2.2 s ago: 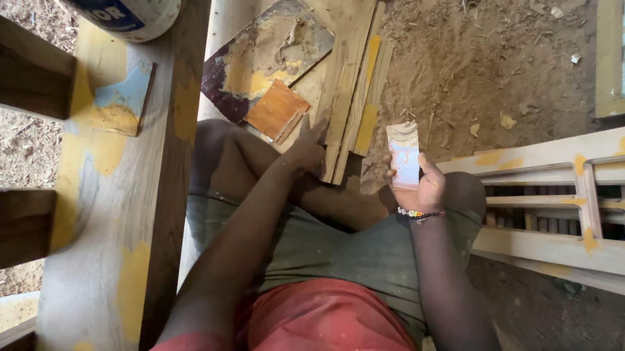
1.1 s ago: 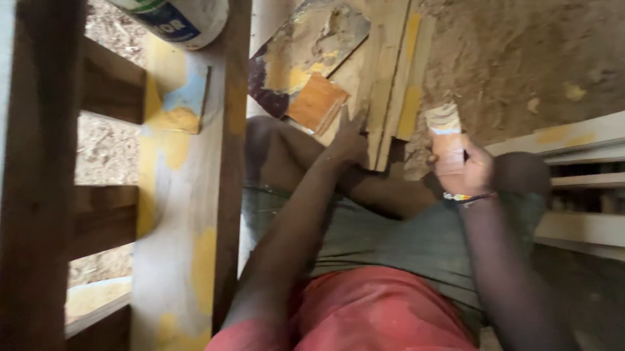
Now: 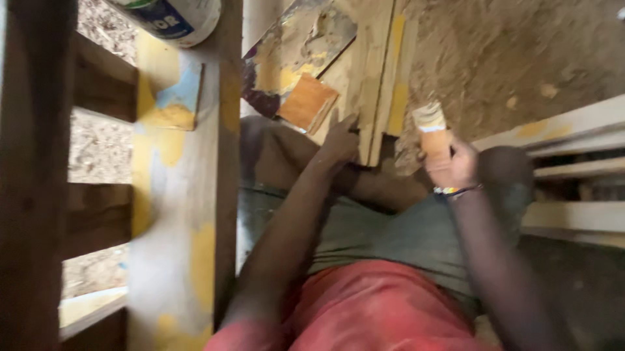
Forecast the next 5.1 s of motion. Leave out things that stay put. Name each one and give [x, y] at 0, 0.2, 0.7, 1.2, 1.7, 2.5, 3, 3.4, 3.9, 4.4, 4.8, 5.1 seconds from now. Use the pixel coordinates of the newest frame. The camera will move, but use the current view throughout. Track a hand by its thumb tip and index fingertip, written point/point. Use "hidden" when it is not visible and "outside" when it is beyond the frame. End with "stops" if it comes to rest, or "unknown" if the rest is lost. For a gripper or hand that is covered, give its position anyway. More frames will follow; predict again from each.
small orange scraper with filler on its tip: [434, 136] [432, 143] [430, 139] [433, 140] [440, 138] [432, 135] [395, 92] [374, 88] [382, 77] [370, 91] [381, 69] [398, 70]
bundle of wooden slats: [381, 76] [381, 76] [381, 76] [381, 76] [381, 76] [381, 76] [377, 84] stops
left hand: [359, 149]/[358, 147] [356, 136]/[363, 125] [366, 117]/[334, 102] [364, 121]/[320, 96] [358, 104]/[357, 79] [361, 93]/[359, 79] [351, 76]/[349, 69] [351, 74]/[351, 70] [346, 75]/[352, 84] [349, 76]/[353, 79] [351, 77]/[356, 78] [368, 94]/[356, 78]
right hand: [453, 132]/[433, 124] [450, 137]/[429, 128] [448, 135]/[429, 126] [451, 136]/[432, 128] [458, 136]/[438, 126] [450, 132]/[432, 122] [401, 103]/[382, 94] [393, 94]/[371, 93] [397, 82]/[387, 83] [394, 94]/[383, 98] [392, 76]/[382, 83] [416, 80]/[393, 71]

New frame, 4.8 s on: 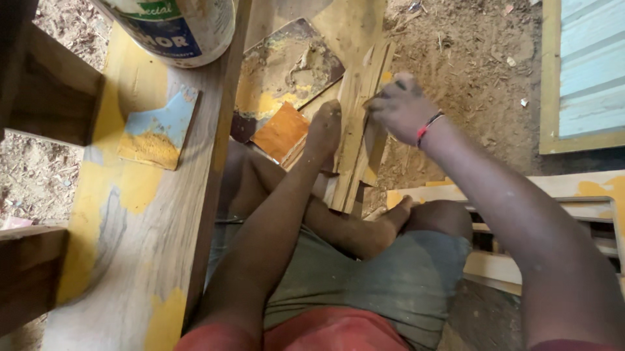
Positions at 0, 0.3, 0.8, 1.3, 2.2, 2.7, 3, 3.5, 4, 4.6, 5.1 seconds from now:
small orange scraper with filler on its tip: [372, 106] [392, 114] [418, 158] [412, 157] stops
left hand: [336, 105]/[338, 105] [352, 127]/[341, 107] [353, 126]/[335, 103] [343, 120]/[348, 111] [334, 121]/[320, 107] [328, 128]/[316, 123] [326, 147]/[318, 128] [324, 140]/[322, 135] [323, 143]/[320, 137] [323, 153]/[319, 145] [338, 156]/[325, 155]
right hand: [382, 117]/[369, 120] [408, 128]/[386, 113] [416, 171]/[422, 148] [412, 170]/[417, 149] [408, 170]/[411, 149] stops

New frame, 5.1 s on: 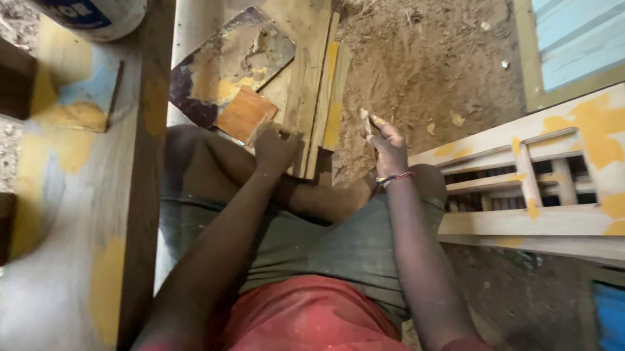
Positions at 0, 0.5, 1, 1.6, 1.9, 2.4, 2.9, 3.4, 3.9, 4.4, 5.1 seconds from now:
small orange scraper with filler on its tip: [368, 126] [369, 128] [369, 129] [367, 130] [368, 129] [369, 136] [358, 137] [365, 133] [366, 129] [360, 133] [356, 125]
bundle of wooden slats: [318, 96] [318, 96] [318, 96] [318, 96] [318, 96] [318, 96] [318, 96] [318, 96] [318, 96] [322, 98] [302, 87]
left hand: [300, 133]/[289, 135] [298, 135]/[276, 124] [299, 136]/[274, 123] [293, 144]/[293, 133] [300, 143]/[292, 139] [290, 114]/[289, 114] [267, 97]/[270, 101] [274, 114]/[274, 108] [284, 115]/[276, 112] [303, 104]/[294, 118] [302, 104]/[290, 115]
right hand: [370, 138]/[370, 118] [370, 139]/[370, 118] [371, 140]/[370, 120] [370, 139]/[369, 121] [371, 138]/[369, 120] [373, 135]/[366, 118] [365, 131]/[360, 119] [371, 128]/[364, 116] [375, 124]/[367, 116] [372, 128]/[359, 122] [369, 119]/[355, 114]

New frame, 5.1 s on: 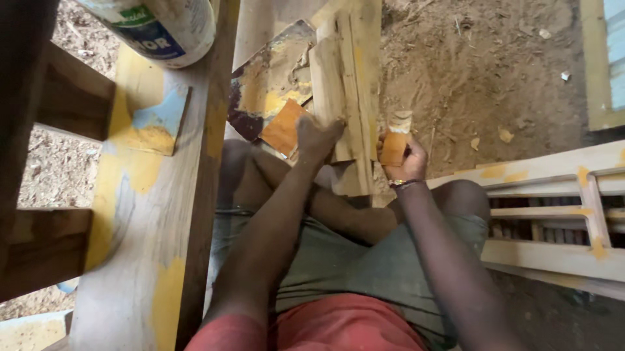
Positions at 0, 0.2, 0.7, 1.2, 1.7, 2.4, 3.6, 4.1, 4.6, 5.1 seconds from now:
small orange scraper with filler on its tip: [395, 139] [400, 142] [408, 141] [407, 142] [409, 160] [395, 176] [387, 180] [393, 176] [413, 169] [419, 161]
bundle of wooden slats: [342, 100] [338, 101] [347, 98] [354, 107] [369, 113] stops
left hand: [341, 119]/[328, 129] [342, 117]/[313, 116] [352, 113]/[324, 106] [365, 120]/[332, 98] [361, 114]/[347, 105] [368, 117]/[355, 105] [367, 118]/[354, 106] [369, 119]/[355, 106] [372, 117]/[358, 102] [424, 182]/[416, 180]
right hand: [410, 134]/[395, 128] [415, 138]/[400, 128] [422, 137]/[407, 130] [423, 141]/[408, 129] [414, 170]/[413, 157] [390, 179]/[394, 160] [381, 185]/[387, 169] [386, 180]/[390, 164] [408, 174]/[409, 161] [432, 167]/[424, 156]

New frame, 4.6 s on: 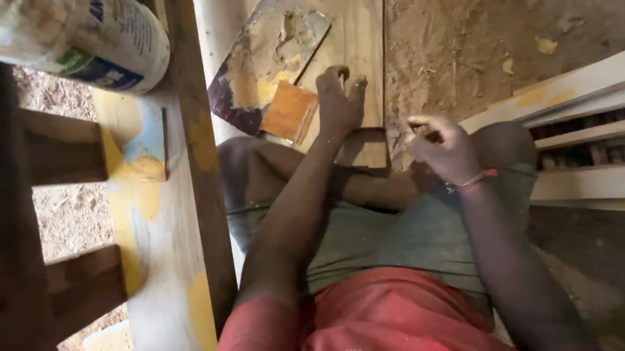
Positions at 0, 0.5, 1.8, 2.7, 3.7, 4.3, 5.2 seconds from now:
small orange scraper with filler on its tip: [419, 131] [424, 121] [319, 79] [347, 87] [432, 67] [402, 63] [395, 73]
bundle of wooden slats: [365, 74] [365, 74] [365, 74] [365, 74] [362, 68] [364, 60] [359, 61]
left hand: [363, 82]/[344, 69] [429, 145]/[423, 143] [334, 88]/[342, 97] [366, 106]/[370, 111] [388, 91]/[343, 41] [372, 83]/[344, 39] [365, 73]/[342, 42]
right hand: [413, 138]/[414, 122] [440, 123]/[431, 112] [389, 156]/[386, 137] [396, 150]/[393, 137] [431, 85]/[431, 64] [409, 76]/[394, 59] [400, 79]/[385, 65]

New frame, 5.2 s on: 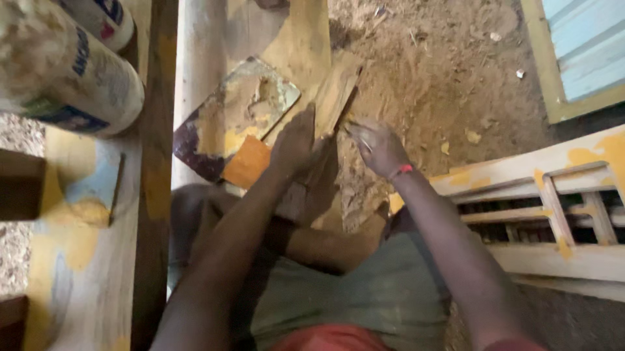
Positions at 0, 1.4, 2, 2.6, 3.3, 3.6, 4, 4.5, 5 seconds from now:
small orange scraper with filler on its tip: [356, 136] [370, 87] [359, 87] [334, 136] [322, 165] [329, 196] [350, 169] [343, 166] [339, 181]
left hand: [328, 133]/[309, 103] [325, 125]/[311, 100] [316, 121]/[310, 104] [315, 116]/[311, 105] [313, 117]/[308, 105] [311, 119]/[308, 105] [313, 122]/[309, 107] [322, 127]/[315, 110] [316, 120]/[310, 104]
right hand: [361, 141]/[347, 128] [382, 95]/[368, 89] [351, 99]/[362, 95] [327, 141]/[332, 130] [316, 175]/[330, 167] [326, 206]/[323, 185] [343, 177]/[354, 157] [336, 175]/[340, 157] [324, 187]/[332, 172]

